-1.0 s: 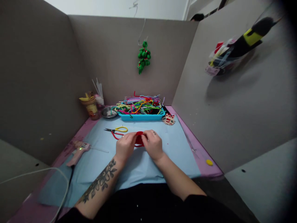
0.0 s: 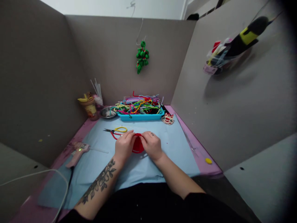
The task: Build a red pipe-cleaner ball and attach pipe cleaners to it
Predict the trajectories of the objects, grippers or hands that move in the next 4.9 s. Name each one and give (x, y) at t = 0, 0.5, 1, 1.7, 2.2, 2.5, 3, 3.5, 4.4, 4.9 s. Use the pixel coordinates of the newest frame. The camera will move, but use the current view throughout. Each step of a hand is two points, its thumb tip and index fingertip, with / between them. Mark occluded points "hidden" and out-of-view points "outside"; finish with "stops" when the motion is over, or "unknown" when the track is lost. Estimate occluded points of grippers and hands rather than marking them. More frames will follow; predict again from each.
red woven pipe-cleaner half ball: (138, 144) (138, 139) (137, 143) (139, 143) (139, 141) (138, 144) (138, 136) (136, 140) (140, 131) (138, 133)
left hand: (134, 136)/(136, 134) (131, 134)/(131, 132) (133, 136)/(135, 134) (136, 137)/(138, 134) (134, 135)/(136, 131) (135, 136)/(137, 136) (129, 129)/(140, 131) (130, 132)/(137, 130) (133, 133)/(133, 129) (135, 134)/(136, 130)
right hand: (142, 136)/(140, 138) (142, 136)/(143, 133) (142, 137)/(141, 139) (142, 136)/(140, 136) (143, 136)/(142, 135) (144, 137)/(141, 139) (146, 130)/(146, 132) (142, 136)/(142, 136) (145, 131)/(145, 128) (142, 134)/(142, 131)

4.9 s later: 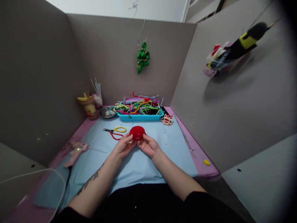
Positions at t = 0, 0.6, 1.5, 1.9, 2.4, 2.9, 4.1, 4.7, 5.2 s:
red woven pipe-cleaner half ball: (137, 133) (141, 135) (136, 139) (135, 137) (138, 138) (132, 138) (134, 142) (137, 141) (134, 137)
long red pipe cleaner: hidden hidden hidden hidden hidden hidden (149, 74) (152, 62) (141, 84)
bright green pipe cleaner: hidden hidden hidden hidden hidden hidden (143, 96) (153, 81) (150, 105)
short orange pipe cleaner: hidden hidden hidden hidden hidden hidden (146, 90) (151, 71) (141, 92)
left hand: (134, 135)/(135, 130) (139, 144)/(136, 129) (141, 146)/(140, 132) (138, 141)/(135, 127) (139, 140)/(140, 132) (130, 132)/(132, 129) (131, 135)/(133, 135) (133, 135)/(135, 135) (126, 130)/(124, 126)
right hand: (141, 135)/(141, 131) (144, 133)/(143, 130) (138, 141)/(141, 132) (141, 137)/(142, 131) (140, 137)/(142, 130) (141, 134)/(142, 126) (149, 60)/(147, 66) (153, 53)/(150, 59) (142, 71)/(144, 76)

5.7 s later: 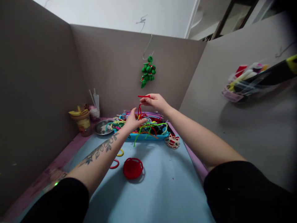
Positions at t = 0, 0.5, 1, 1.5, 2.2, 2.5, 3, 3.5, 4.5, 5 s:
long red pipe cleaner: (140, 107) (144, 109) (140, 111) (138, 106) (127, 111) (113, 111) (120, 115) (126, 116) (124, 108) (111, 116)
curved red pipe cleaner: hidden hidden hidden hidden (161, 106) (173, 99) (142, 120) (142, 120) hidden hidden
bright green pipe cleaner: (142, 128) (144, 135) (145, 139) (142, 135) (138, 137) (126, 130) (126, 147) stops
short orange pipe cleaner: (139, 116) (138, 114) (137, 117) (133, 113) (148, 112) (156, 103) (141, 113) (141, 113) hidden hidden
left hand: (145, 121)/(137, 108) (140, 118)/(139, 121) (139, 120)/(137, 123) (135, 115)/(133, 118) (127, 114)/(127, 115) (107, 109)/(109, 109) (115, 113)/(117, 113) (128, 115)/(125, 114) (123, 114)/(124, 113) (107, 114)/(108, 111)
right hand: (143, 98)/(142, 101) (146, 104)/(147, 103) (138, 116)/(139, 117) (145, 112)/(146, 110) (146, 109)/(147, 110) (159, 98)/(161, 100) (149, 109)/(147, 107) (150, 115)/(143, 109) (146, 116)/(142, 112) (157, 109)/(153, 103)

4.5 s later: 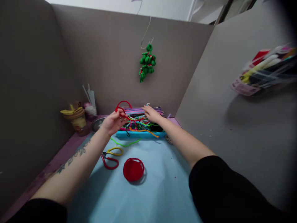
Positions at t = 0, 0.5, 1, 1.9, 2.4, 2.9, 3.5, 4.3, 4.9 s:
long red pipe cleaner: (122, 105) (107, 114) (120, 112) (137, 106) (116, 103) (103, 103) (127, 138) (134, 151) (63, 130)
light blue pipe cleaner: hidden hidden hidden (139, 104) (122, 101) (119, 107) (135, 145) (134, 151) (128, 145)
left hand: (121, 112)/(122, 111) (103, 113)/(104, 109) (118, 114)/(119, 111) (132, 99)/(136, 99) (106, 100)/(109, 98) (89, 100)/(92, 97) (110, 135)/(114, 138) (116, 148)/(111, 146) (86, 143)/(86, 145)
right hand: (146, 113)/(142, 108) (158, 105)/(152, 99) (154, 122)/(151, 121) (146, 114)/(145, 114) (146, 107)/(145, 108) (149, 106)/(150, 108) (144, 135)/(138, 133) (159, 151)/(161, 155) (126, 144)/(129, 147)

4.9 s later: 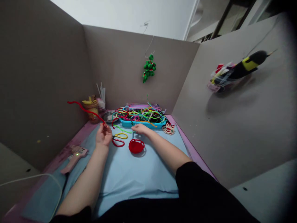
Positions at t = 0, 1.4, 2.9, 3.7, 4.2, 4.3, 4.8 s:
long red pipe cleaner: (88, 111) (156, 141) (165, 146) (162, 143) stops
clear packet of multicolored pipe cleaners: (142, 107) (142, 107) (142, 107) (146, 106) (143, 97) (142, 94) (143, 115)
left hand: (102, 124)/(102, 124) (140, 142)/(140, 140) (137, 116)/(138, 116) (133, 109)/(132, 110) (131, 97)/(131, 99) (130, 94)/(129, 97) (131, 113)/(132, 111)
right hand: (130, 129)/(133, 132) (143, 145)/(141, 143) (144, 146)/(143, 147) (143, 148)/(141, 149) stops

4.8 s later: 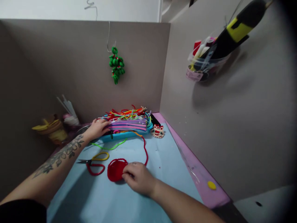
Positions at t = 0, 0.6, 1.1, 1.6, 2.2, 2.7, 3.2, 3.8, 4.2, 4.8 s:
long red pipe cleaner: (147, 161) (147, 161) (147, 162) (146, 162) (146, 163) (145, 162) (146, 163) (145, 162) (150, 156) (144, 165)
clear packet of multicolored pipe cleaners: (124, 125) (122, 126) (116, 126) (113, 133) (110, 136) (109, 134) (105, 122) (120, 105) (126, 114) (126, 114)
left hand: (109, 126)/(111, 123) (119, 130)/(122, 124) (114, 126)/(122, 121) (108, 135)/(116, 129) (106, 134)/(105, 135) (105, 133)/(105, 135) (101, 124)/(104, 123) (121, 111)/(124, 107) (125, 147)/(128, 144) (114, 164)/(116, 165)
right hand: (123, 176)/(122, 177) (123, 177)/(122, 178) (122, 179)/(121, 179) (122, 179)/(122, 180) (123, 180)/(122, 181) (122, 181)/(121, 183) (122, 181)/(121, 183) (122, 181)/(120, 182) (132, 161)/(130, 163) (123, 171)/(122, 171)

